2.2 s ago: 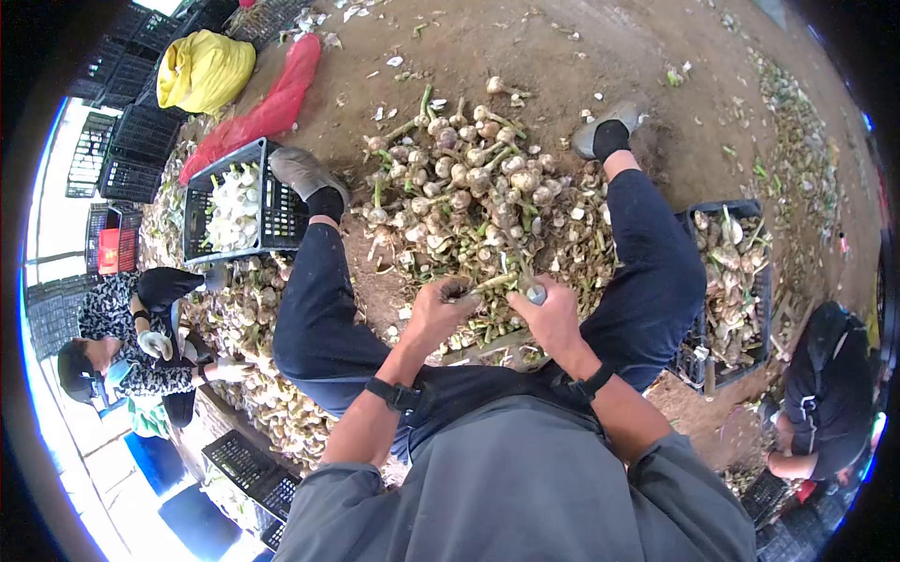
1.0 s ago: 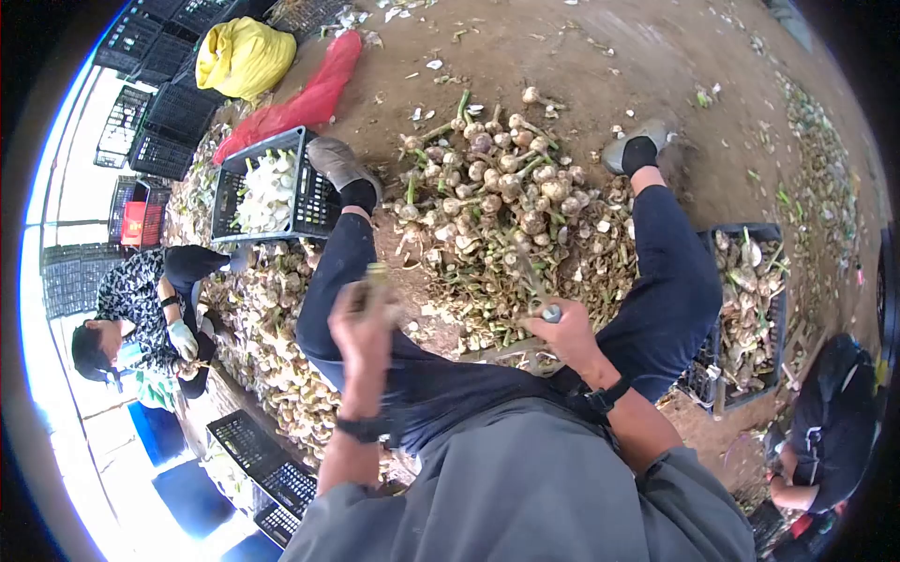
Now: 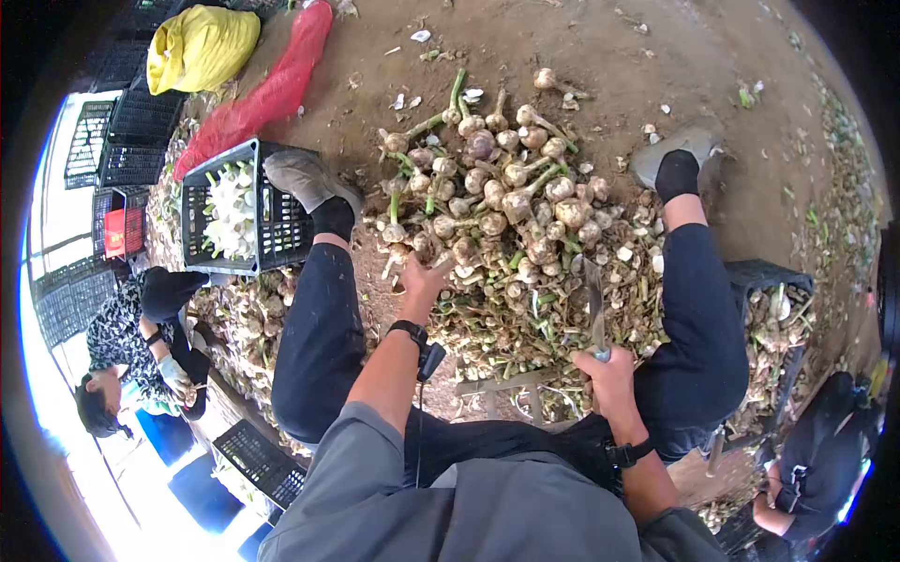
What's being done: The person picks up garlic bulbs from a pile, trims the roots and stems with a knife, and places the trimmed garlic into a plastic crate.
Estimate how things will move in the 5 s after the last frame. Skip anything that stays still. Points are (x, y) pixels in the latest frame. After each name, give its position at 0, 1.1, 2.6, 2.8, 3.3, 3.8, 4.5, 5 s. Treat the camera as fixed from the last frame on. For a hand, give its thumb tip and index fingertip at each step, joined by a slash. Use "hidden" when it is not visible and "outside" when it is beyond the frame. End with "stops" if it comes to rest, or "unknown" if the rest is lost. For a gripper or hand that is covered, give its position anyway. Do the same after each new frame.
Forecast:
cleaver knife: (595, 309) (553, 405) (545, 397) (591, 361) (584, 366) (556, 387) (568, 356) (516, 386)
garlic bulb: (420, 253) (512, 390) (487, 421) (495, 431) (486, 431) (491, 404) (484, 390) (463, 424)
left hand: (450, 259)/(421, 253) (537, 417)/(531, 385) (510, 432)/(501, 417) (527, 457)/(512, 404) (460, 431)/(504, 400) (517, 416)/(513, 414) (510, 396)/(511, 383) (480, 413)/(486, 405)
right hand: (576, 352)/(585, 367) (552, 436)/(557, 425) (573, 428)/(581, 416) (577, 416)/(585, 404) (546, 407)/(546, 405) (540, 407)/(547, 397) (555, 407)/(557, 395) (511, 436)/(515, 430)

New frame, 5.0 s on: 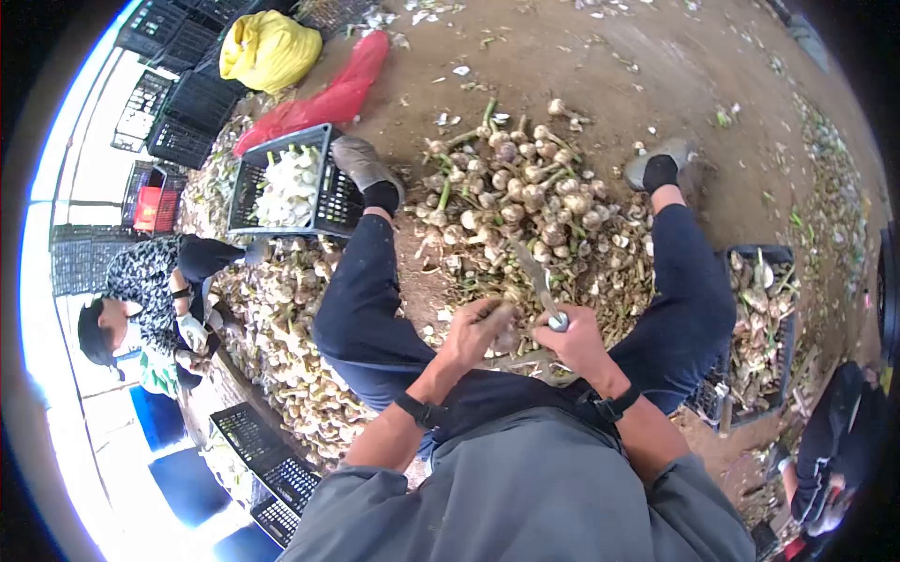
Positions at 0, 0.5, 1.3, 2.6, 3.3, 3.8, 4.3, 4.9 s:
cleaver knife: (539, 281) (566, 293) (590, 254) (525, 315) (586, 267) (612, 262) (565, 294) (568, 299)
garlic bulb: (492, 322) (251, 334) hidden hidden hidden hidden hidden hidden
garlic bulb: hidden hidden (498, 247) (511, 302) (520, 292) (538, 298) (514, 300) (500, 283)
left hand: (508, 307)/(512, 312) (256, 321)/(236, 316) (501, 256)/(483, 241) (536, 317)/(537, 313) (532, 307)/(530, 267) (543, 323)/(549, 275) (539, 305)/(535, 296) (525, 290)/(524, 275)
right hand: (535, 330)/(538, 329) (565, 322)/(579, 325) (579, 289)/(582, 298) (553, 342)/(563, 332) (568, 311)/(570, 318) (577, 299)/(577, 299) (561, 320)/(565, 314) (567, 325)/(575, 321)

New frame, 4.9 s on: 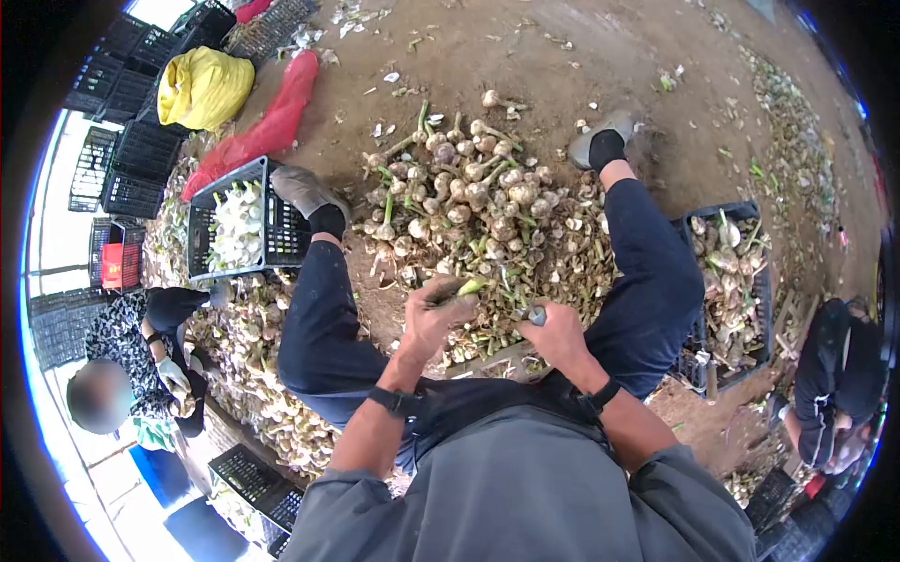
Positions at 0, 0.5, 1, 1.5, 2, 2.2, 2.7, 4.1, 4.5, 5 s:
cleaver knife: (522, 298) (552, 248) (555, 251) (543, 249) (524, 264) (528, 298) (477, 336) (533, 270) (528, 258) (518, 317)
garlic bulb: (446, 295) (326, 309) hidden hidden hidden hidden hidden hidden hidden hidden
garlic bulb: hidden hidden hidden (465, 277) (493, 316) (489, 320) hidden (482, 314) (474, 317) (464, 310)
left hand: (472, 299)/(470, 282) (339, 305)/(333, 295) (444, 274)/(447, 261) (485, 280)/(465, 278) (513, 328)/(503, 316) (513, 333)/(503, 317) (496, 331)/(488, 331) (462, 304)/(485, 291) (495, 317)/(497, 310) (490, 314)/(487, 307)
right hand: (525, 324)/(533, 319) (537, 291)/(541, 287) (543, 286)/(547, 288) (529, 288)/(533, 293) (509, 303)/(512, 314) (523, 319)/(531, 319) (516, 359)/(526, 351) (513, 309)/(515, 316) (516, 310)/(520, 306) (522, 336)/(531, 333)

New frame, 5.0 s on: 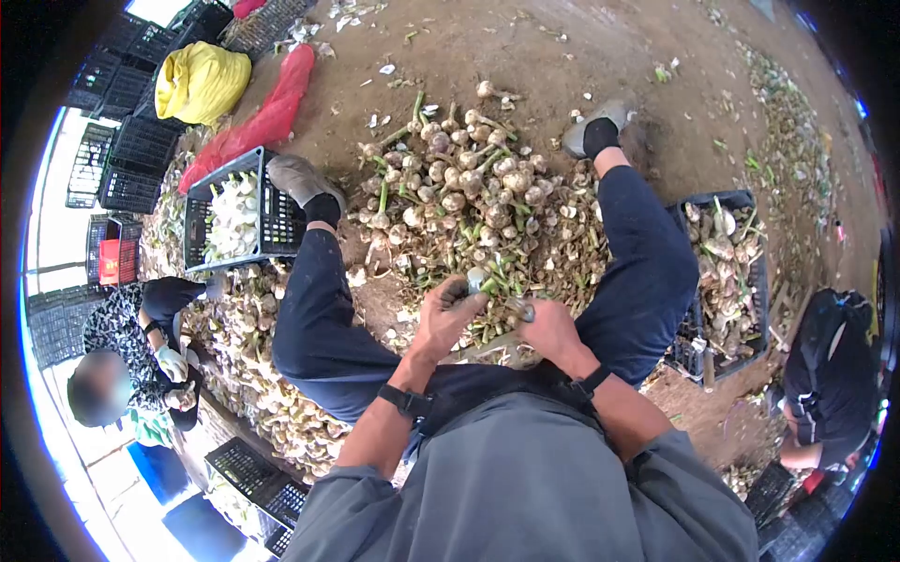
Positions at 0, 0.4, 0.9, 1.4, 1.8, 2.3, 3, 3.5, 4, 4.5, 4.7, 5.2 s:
cleaver knife: (512, 301) (538, 245) (541, 231) (539, 228) (525, 231) (474, 286) (454, 317) (454, 313) (517, 267) (476, 270) (478, 263) (517, 250)
garlic bulb: (457, 292) (263, 324) hidden hidden hidden hidden hidden hidden hidden hidden hidden hidden
garlic bulb: hidden hidden hidden (401, 236) (424, 227) (436, 278) (440, 302) (453, 293) (449, 294) (412, 284) (412, 274) (192, 334)
left hand: (483, 296)/(481, 290) (275, 312)/(274, 314) (398, 248)/(389, 230) (410, 243)/(395, 232) (394, 216)/(434, 222) (464, 297)/(446, 265) (469, 312)/(454, 286) (466, 313)/(454, 282) (477, 309)/(450, 276) (399, 273)/(409, 257) (402, 262)/(410, 246) (198, 312)/(190, 314)
right hand: (515, 320)/(525, 317) (531, 291)/(536, 294) (530, 270)/(534, 274) (527, 263)/(530, 267) (515, 274)/(520, 279) (500, 315)/(506, 304) (496, 328)/(502, 318) (497, 334)/(499, 319) (532, 305)/(534, 296) (482, 321)/(485, 315) (480, 317)/(486, 312) (513, 295)/(520, 295)

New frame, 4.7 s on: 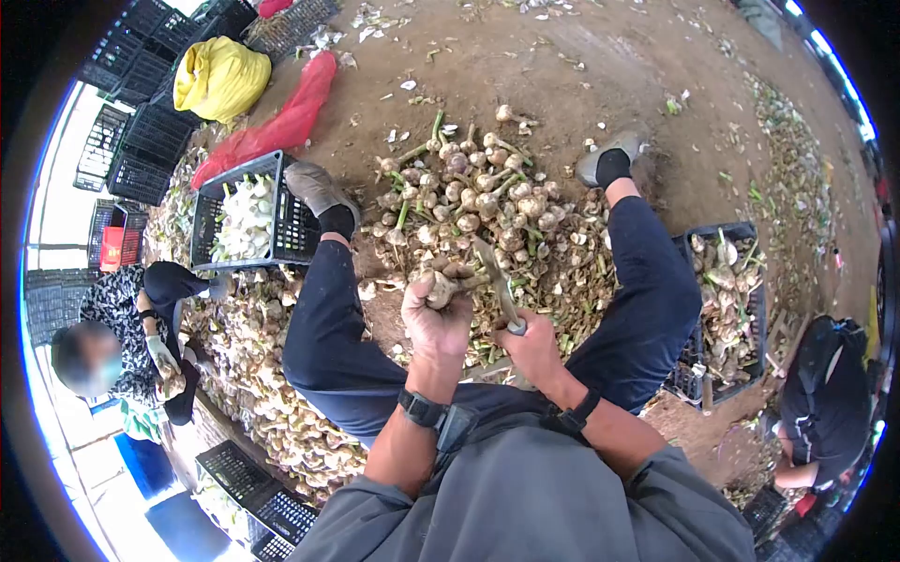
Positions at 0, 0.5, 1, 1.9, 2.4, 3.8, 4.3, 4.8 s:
cleaver knife: (498, 284) (532, 273) (523, 268) (518, 257) (458, 342) (488, 323) (557, 261) (587, 237)
garlic bulb: (437, 291) (200, 332) hidden hidden hidden hidden hidden hidden
garlic bulb: hidden hidden hidden (287, 307) (430, 335) (484, 345) (276, 335) hidden
left hand: (429, 278)/(437, 263) (208, 310)/(200, 312) (336, 295)/(336, 290) (312, 303)/(293, 297) (464, 350)/(446, 316) (485, 375)/(495, 361) (293, 331)/(287, 322) (498, 274)/(479, 257)
right hand: (498, 336)/(502, 332) (527, 316)/(533, 318) (519, 303)/(526, 308) (509, 299)/(514, 302) (506, 363)/(503, 342) (523, 350)/(525, 338) (564, 307)/(567, 306) (567, 273)/(568, 274)

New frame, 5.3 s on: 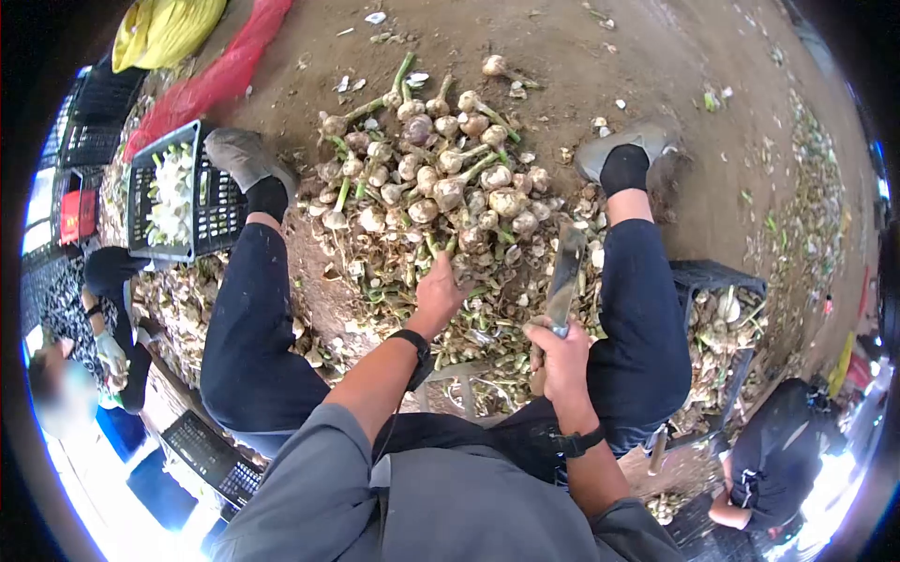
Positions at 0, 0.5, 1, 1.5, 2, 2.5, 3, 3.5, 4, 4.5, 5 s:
cleaver knife: (564, 281) (477, 347) (413, 408) (417, 409) (483, 398) (486, 383) (531, 329) (560, 302) (562, 289) (528, 321) (436, 417)
garlic bulb: (450, 264) (431, 332) (397, 389) (396, 395) (419, 439) (416, 417) hidden hidden hidden hidden hidden
garlic bulb: hidden hidden hidden hidden hidden hidden hidden (477, 253) (477, 254) (467, 364) (420, 404)
left hand: (473, 279)/(449, 253) (453, 356)/(426, 312) (429, 409)/(430, 392) (429, 426)/(420, 399) (429, 459)/(426, 420) (414, 444)/(437, 431) (202, 428)/(169, 409) (466, 295)/(446, 250) (477, 254)/(455, 231) (491, 396)/(485, 333) (461, 418)/(461, 401)
right hand: (529, 325)/(531, 324) (483, 376)/(491, 366) (452, 429)/(459, 421) (458, 421)/(462, 417) (490, 410)/(493, 392) (501, 398)/(510, 390) (511, 379)/(518, 375) (523, 358)/(528, 351) (530, 332)/(533, 330) (505, 363)/(499, 365) (474, 446)/(486, 442)

